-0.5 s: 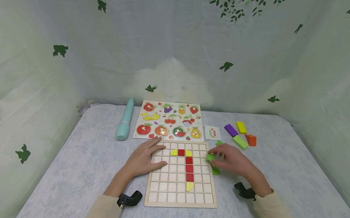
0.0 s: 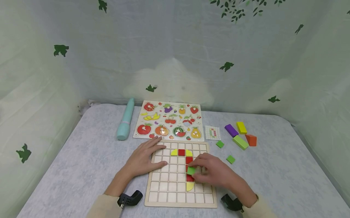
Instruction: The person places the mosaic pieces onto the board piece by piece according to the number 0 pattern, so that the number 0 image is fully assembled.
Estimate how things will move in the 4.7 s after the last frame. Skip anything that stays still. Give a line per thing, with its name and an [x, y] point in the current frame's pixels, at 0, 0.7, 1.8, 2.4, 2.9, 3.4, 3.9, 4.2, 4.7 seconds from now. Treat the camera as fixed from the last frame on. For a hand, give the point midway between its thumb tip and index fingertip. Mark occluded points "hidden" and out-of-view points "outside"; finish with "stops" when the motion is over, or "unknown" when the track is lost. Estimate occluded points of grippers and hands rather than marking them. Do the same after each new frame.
green square mosaic tile: [191, 171] [181, 187] stops
yellow quarter-circle mosaic tile: [218, 164] [218, 164] [218, 164] [218, 163] [218, 158] [200, 163] [184, 174] [176, 181] [173, 185]
right hand: [185, 172] [175, 188] [204, 165] [211, 164] [211, 161] [194, 166] [178, 176] [169, 182] [165, 187]

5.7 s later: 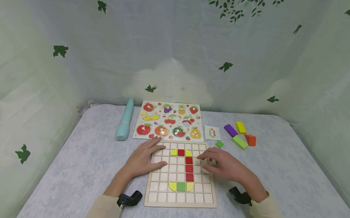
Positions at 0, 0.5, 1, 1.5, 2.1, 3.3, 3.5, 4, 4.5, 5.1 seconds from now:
green square mosaic tile: [219, 144] [219, 146] [219, 147] [205, 151] [181, 169] [172, 177] stops
right hand: [195, 164] [210, 149] [213, 148] [199, 152] [176, 171] [169, 177] [175, 173] [193, 161] [211, 155] [222, 158]

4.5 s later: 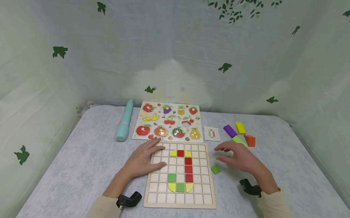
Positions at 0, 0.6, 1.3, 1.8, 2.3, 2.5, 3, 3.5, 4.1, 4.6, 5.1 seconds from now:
green square mosaic tile: [230, 160] [230, 160] [221, 156] [207, 156] [187, 164] [181, 165] [174, 169] stops
right hand: [210, 155] [222, 158] [215, 157] [201, 157] [182, 165] [177, 167] [170, 171] [168, 172] [174, 167] [193, 161] [206, 164]

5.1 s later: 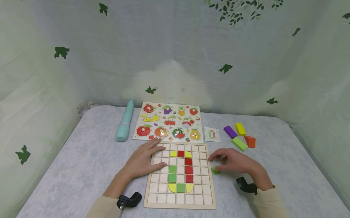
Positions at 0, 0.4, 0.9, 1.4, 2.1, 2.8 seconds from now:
green square mosaic tile: [216, 171] [216, 169] [214, 162] [200, 157] [179, 155] [173, 162]
right hand: [206, 164] [209, 167] [207, 163] [193, 159] [172, 157] [167, 164]

